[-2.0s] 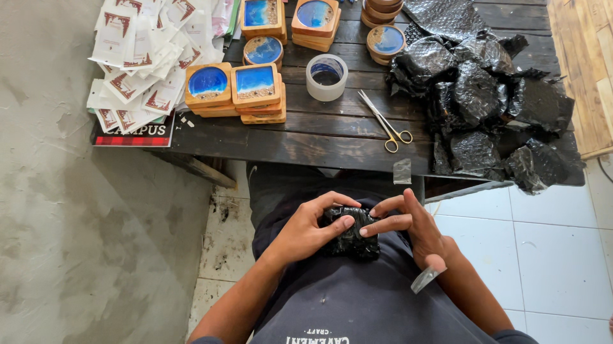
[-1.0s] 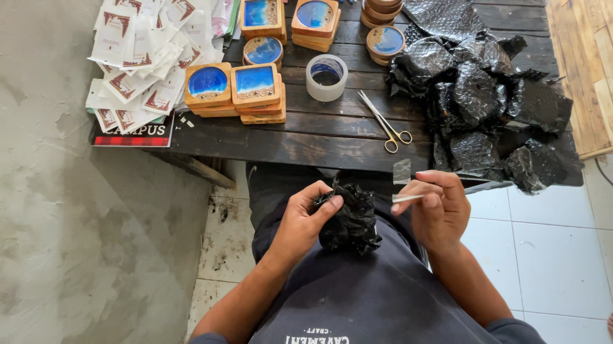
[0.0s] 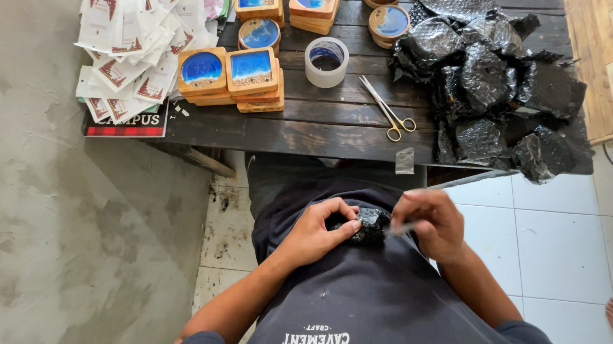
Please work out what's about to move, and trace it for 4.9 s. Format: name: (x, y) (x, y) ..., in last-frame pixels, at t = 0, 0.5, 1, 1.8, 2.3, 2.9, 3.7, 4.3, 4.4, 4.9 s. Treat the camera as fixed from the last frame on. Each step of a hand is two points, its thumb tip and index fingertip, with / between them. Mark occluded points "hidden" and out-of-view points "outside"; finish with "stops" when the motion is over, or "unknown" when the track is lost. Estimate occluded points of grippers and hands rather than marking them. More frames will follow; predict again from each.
black bubble-wrapped package: (364, 226) (362, 225) (364, 226) (372, 210) (370, 205) (369, 200) (366, 200) (356, 175) (354, 141) (352, 128)
strip of clear tape: (400, 229) (378, 203) (369, 206) (368, 196) (381, 162) (377, 175) (375, 178) (371, 145) (362, 113) (349, 101)
left hand: (358, 226)/(356, 221) (355, 217)/(355, 221) (353, 235)/(348, 224) (363, 189)/(362, 201) (359, 177)/(361, 191) (362, 203)/(354, 191) (364, 199)/(363, 184) (353, 170)/(347, 156) (350, 136)/(345, 124) (354, 118)/(349, 96)
right hand: (420, 228)/(406, 192) (385, 201)/(383, 193) (382, 200)/(375, 202) (381, 184)/(362, 196) (390, 155)/(385, 158) (383, 163)/(385, 183) (387, 166)/(383, 180) (387, 129)/(383, 143) (378, 94)/(375, 111) (365, 91)/(369, 105)

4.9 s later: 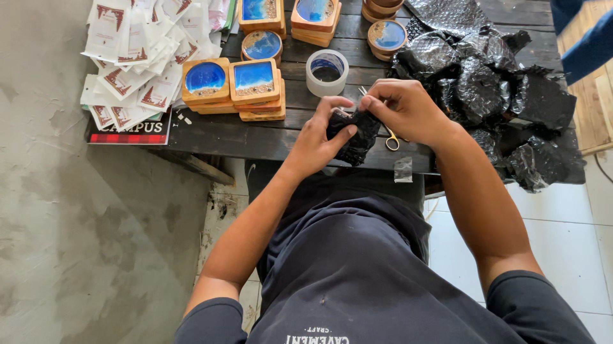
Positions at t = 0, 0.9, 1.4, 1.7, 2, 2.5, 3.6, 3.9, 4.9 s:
black bubble-wrapped package: (353, 136) (330, 165) (331, 171) (357, 153) (365, 156) (466, 146) (513, 123) (520, 97) (522, 104)
strip of clear tape: (351, 110) (339, 141) hidden hidden hidden hidden hidden hidden hidden
left hand: (356, 126)/(350, 105) (341, 144)/(337, 134) (327, 152)/(337, 132) (352, 151)/(345, 124) (356, 163)/(350, 131) (361, 327)/(404, 325) outside/(445, 343) (372, 279)/(387, 272) (338, 199)/(344, 200)
right hand: (366, 100)/(370, 114) (352, 152)/(347, 150) (349, 167)/(344, 163) (361, 162)/(364, 132) (367, 165)/(367, 136) (482, 155)/(472, 140) (519, 128)/(530, 106) (524, 117)/(532, 82) (482, 68)/(501, 36)

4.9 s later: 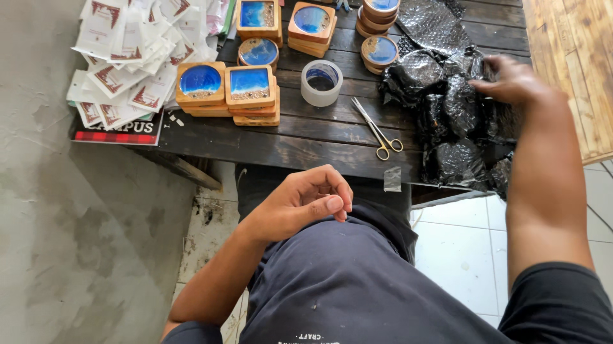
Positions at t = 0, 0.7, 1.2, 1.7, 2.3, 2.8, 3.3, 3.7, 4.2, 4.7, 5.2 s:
black bubble wrap sheet: (474, 65) (500, 36) (364, 132) (344, 159) (349, 179) (357, 178) (368, 175) (364, 178) (365, 179) (363, 177) (360, 180)
left hand: (341, 202)/(346, 203) (331, 186)/(339, 184) (343, 133)/(343, 130) (289, 130)/(301, 137) (325, 172)/(325, 141) (327, 173)/(330, 161) (316, 158)/(323, 154) (336, 175)/(326, 153) (331, 175)/(325, 166) (319, 168)/(318, 171) (329, 171)/(328, 159)
right hand: (471, 85)/(488, 57) outside/(551, 27) (411, 147)/(406, 159) (369, 172)/(384, 185) (368, 173)/(368, 142) (373, 151)/(371, 155) (386, 142)/(383, 154) (382, 146)/(383, 158) (383, 145)/(383, 159) (381, 147)/(381, 157) (370, 154)/(379, 151)

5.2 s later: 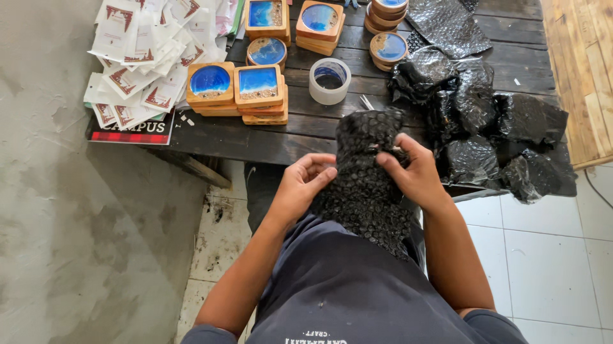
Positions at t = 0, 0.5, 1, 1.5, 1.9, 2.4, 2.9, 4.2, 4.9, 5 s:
black bubble wrap sheet: (366, 180) (351, 163) (342, 167) (304, 148) (295, 147) (287, 143) (289, 145) (298, 132) stops
round wooden coaster with white wave: hidden hidden hidden hidden hidden (354, 69) (353, 59) (324, 150) (336, 157) (333, 157)
round wooden coaster with blue resin and sand: (389, 47) (389, 47) (389, 47) (379, 47) (374, 42) (374, 45) hidden (382, 46) stops
left hand: (335, 170)/(334, 158) (308, 156)/(314, 146) (316, 160)/(315, 156) (273, 145)/(275, 150) (277, 150)/(268, 162) (277, 149)/(273, 159) (277, 148)/(268, 161) (331, 160)/(314, 121) (311, 145)/(323, 123) (342, 171)/(321, 116)
right hand: (377, 154)/(386, 150) (394, 148)/(388, 141) (374, 147)/(370, 135) (365, 59)/(373, 47) (358, 59)/(389, 19) (359, 57)/(393, 26) (345, 81)/(349, 46) (319, 180)/(344, 123) (358, 145)/(343, 126) (359, 146)/(342, 126)

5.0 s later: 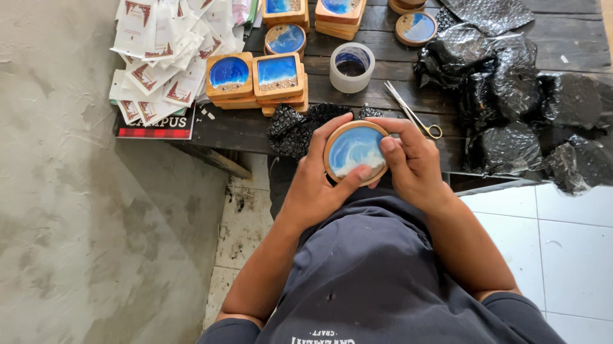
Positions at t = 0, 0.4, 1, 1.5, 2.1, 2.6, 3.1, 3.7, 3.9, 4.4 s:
round wooden coaster with white wave: (357, 154) (360, 170) (362, 179) (363, 186) (365, 189) (366, 195) (367, 198) (363, 197) stops
left hand: (367, 168)/(343, 111) (348, 167)/(346, 117) (336, 165)/(357, 135) (334, 172)/(357, 141) (333, 173)/(359, 145) (345, 187)/(363, 150) (349, 218)/(361, 152) (335, 219)/(365, 156) (329, 219)/(364, 158) (333, 198)/(361, 158)
right hand: (385, 141)/(366, 120) (391, 162)/(373, 123) (388, 171)/(370, 126) (395, 179)/(383, 139) (396, 184)/(381, 146) (398, 195)/(389, 151) (399, 196)/(390, 153) (395, 200)/(395, 154) stops

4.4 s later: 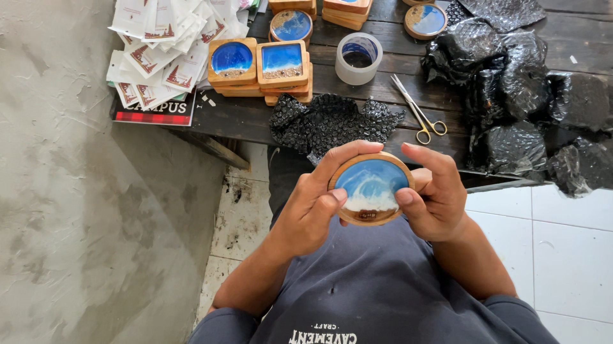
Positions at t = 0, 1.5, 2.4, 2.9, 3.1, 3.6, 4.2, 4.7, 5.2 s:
round wooden coaster with white wave: (371, 188) (372, 186) (369, 180) (369, 186) (369, 188) (372, 168) (388, 159) (385, 173) (383, 163)
left hand: (344, 191)/(374, 150) (348, 172)/(375, 145) (349, 168)/(362, 148) (343, 160)/(367, 150) (345, 160)/(369, 159) (339, 163)/(341, 124) (338, 188)/(385, 187) (339, 173)/(378, 157) (366, 194)/(369, 171)
right hand: (403, 194)/(410, 147) (405, 189)/(411, 141) (402, 174)/(389, 150) (408, 168)/(382, 146) (409, 175)/(382, 150) (355, 215)/(382, 132) (363, 210)/(412, 129) (367, 225)/(409, 140) (354, 194)/(396, 134)

